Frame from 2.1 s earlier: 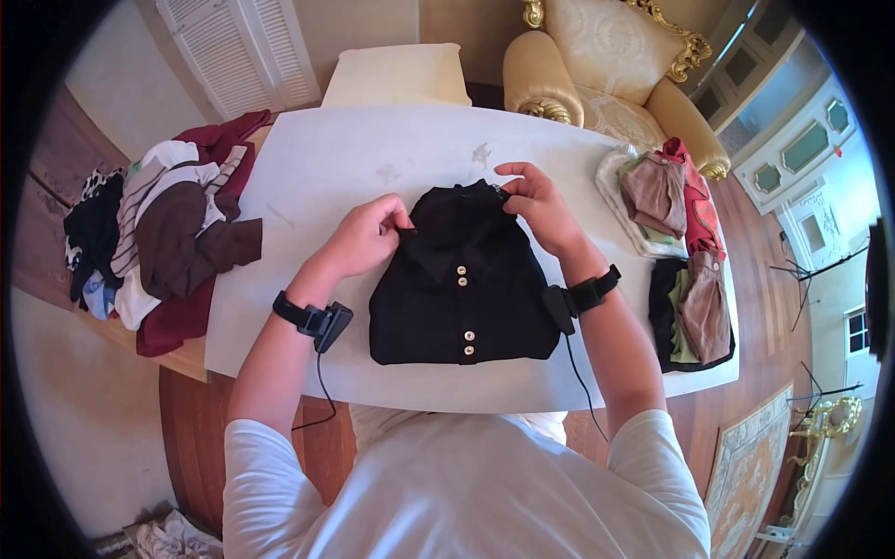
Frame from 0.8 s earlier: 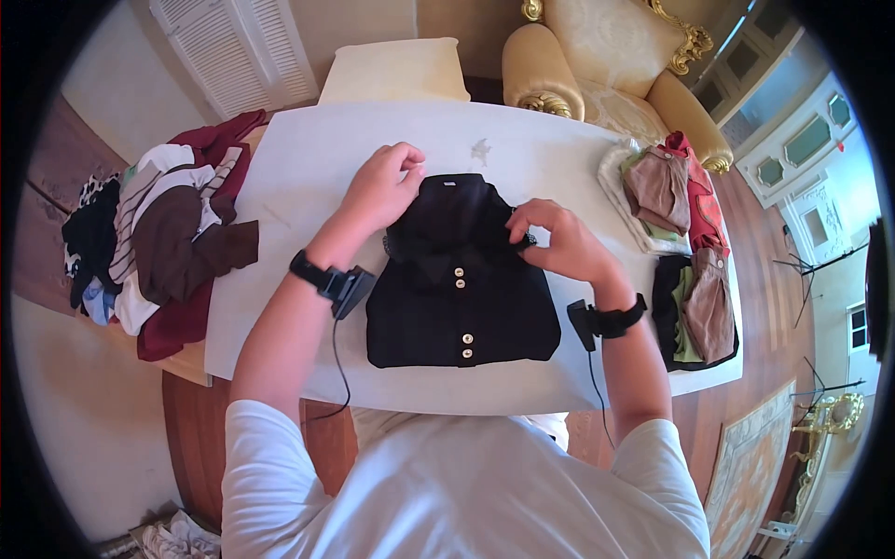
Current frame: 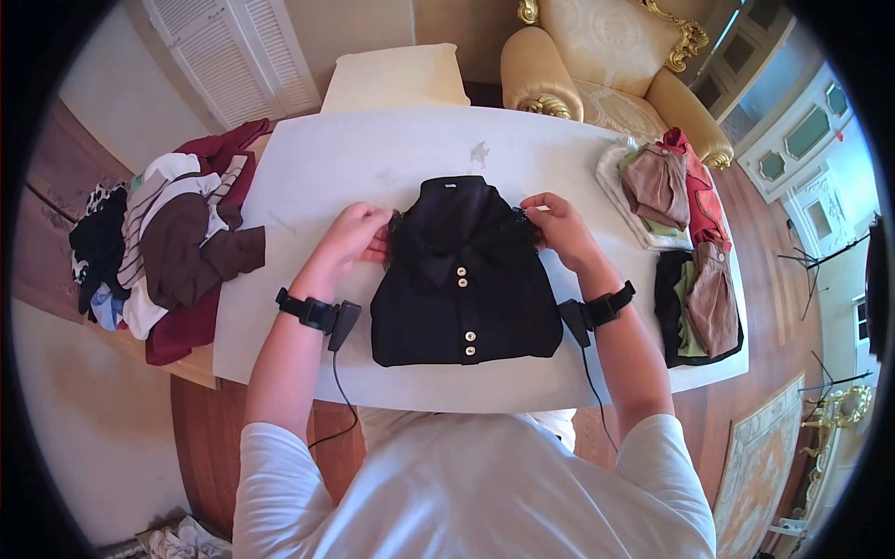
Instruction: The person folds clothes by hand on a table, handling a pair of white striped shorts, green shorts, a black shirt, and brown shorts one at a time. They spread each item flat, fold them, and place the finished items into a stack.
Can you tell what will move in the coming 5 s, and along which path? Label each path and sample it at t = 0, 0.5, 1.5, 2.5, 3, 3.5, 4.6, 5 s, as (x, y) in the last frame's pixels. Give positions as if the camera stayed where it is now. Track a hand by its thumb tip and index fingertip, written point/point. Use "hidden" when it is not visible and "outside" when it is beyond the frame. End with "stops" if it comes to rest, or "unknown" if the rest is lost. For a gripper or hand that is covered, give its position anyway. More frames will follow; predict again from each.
left hand: (389, 222)/(389, 222) (425, 202)/(431, 189) (425, 191)/(412, 194) (416, 198)/(414, 200) (407, 195)/(403, 216) (413, 209)/(404, 212) (418, 200)/(408, 199) (422, 201)/(424, 206)
right hand: (527, 211)/(522, 208) (482, 191)/(490, 176) (485, 192)/(491, 183) (493, 186)/(500, 183) (511, 200)/(517, 202) (506, 214)/(514, 207) (466, 175)/(468, 164) (511, 208)/(525, 202)

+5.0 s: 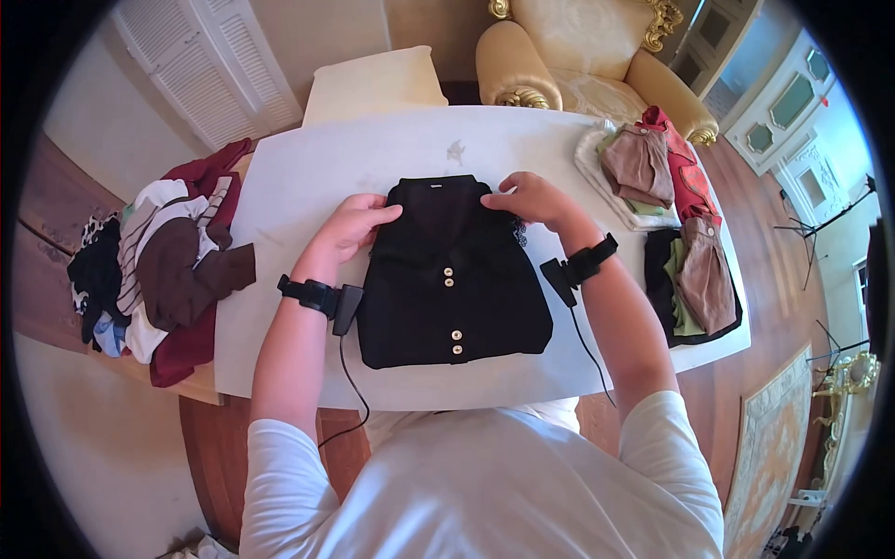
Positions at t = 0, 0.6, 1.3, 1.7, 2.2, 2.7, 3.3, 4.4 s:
left hand: (400, 204)/(403, 209) (380, 247)/(370, 230) (391, 282)/(386, 273) (396, 264)/(398, 244) (490, 202)/(484, 185) (481, 233)/(478, 186) (405, 219)/(395, 232) (440, 352)/(432, 282)
right hand: (489, 202)/(503, 195) (506, 244)/(519, 203) (506, 269)/(511, 259) (517, 265)/(508, 253) (513, 220)/(518, 206) (516, 235)/(520, 224) (481, 245)/(482, 208) (467, 358)/(452, 292)

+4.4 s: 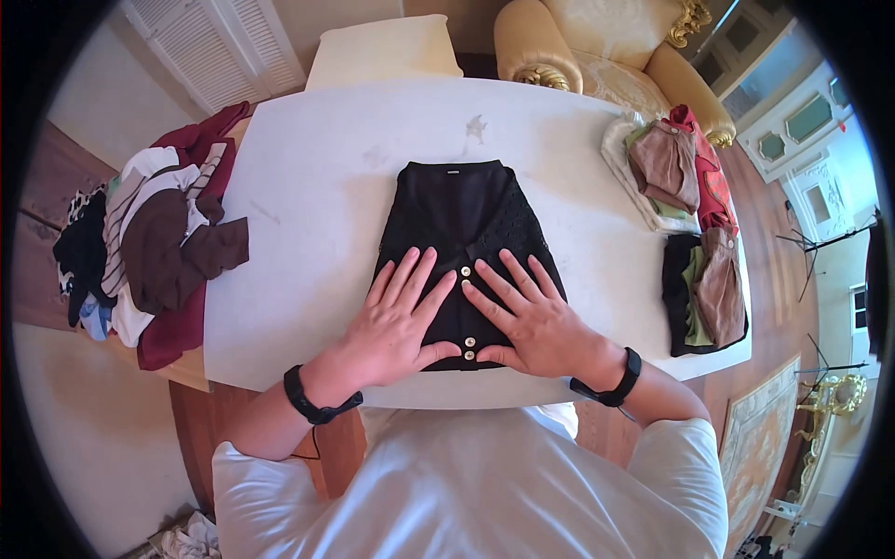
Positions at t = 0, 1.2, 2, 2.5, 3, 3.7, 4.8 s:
black buttoned shirt: (466, 266) (469, 264) (470, 268) (486, 269) (498, 255) (722, 241) (724, 288)
left hand: (452, 349)/(448, 274) (411, 181)/(400, 180) (434, 233)/(430, 231) (435, 228)/(441, 203) (452, 219)/(465, 178) (706, 189)/(715, 155) (751, 237)/(751, 221)
right hand: (482, 359)/(471, 287) (528, 191)/(539, 195) (514, 223)/(521, 228) (550, 213)/(523, 197) (543, 232)/(517, 199) (751, 283)/(758, 226) (764, 322)/(772, 319)

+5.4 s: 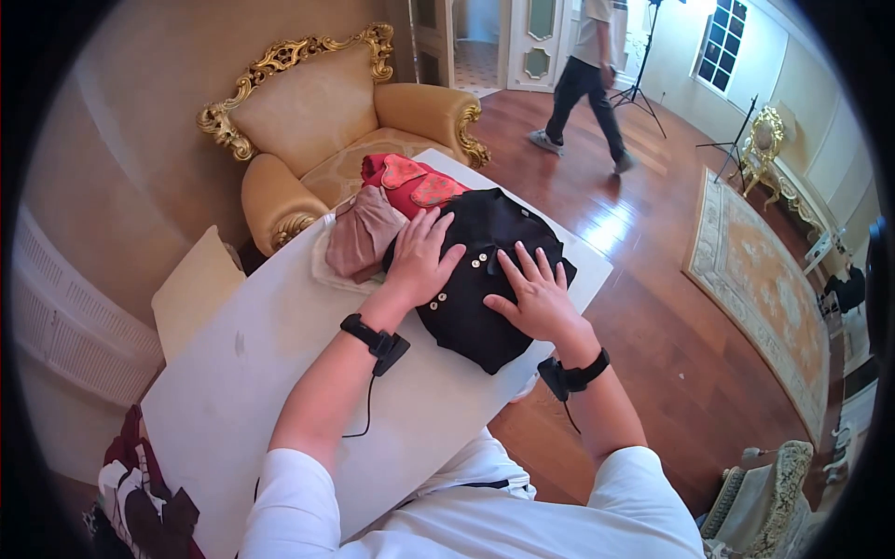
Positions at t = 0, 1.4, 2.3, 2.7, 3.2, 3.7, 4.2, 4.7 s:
black buttoned shirt: (481, 275) (463, 263) (445, 293) (454, 285) (450, 287) (444, 290) stops
left hand: (465, 254)/(449, 217) (254, 416)/(262, 407) stops
right hand: (489, 301)/(506, 254) (462, 251)/(481, 223) (445, 316)/(433, 264) (453, 307)/(447, 255) (450, 309)/(439, 257) (442, 318)/(423, 260) (360, 336)/(367, 295) (346, 319)/(342, 276)

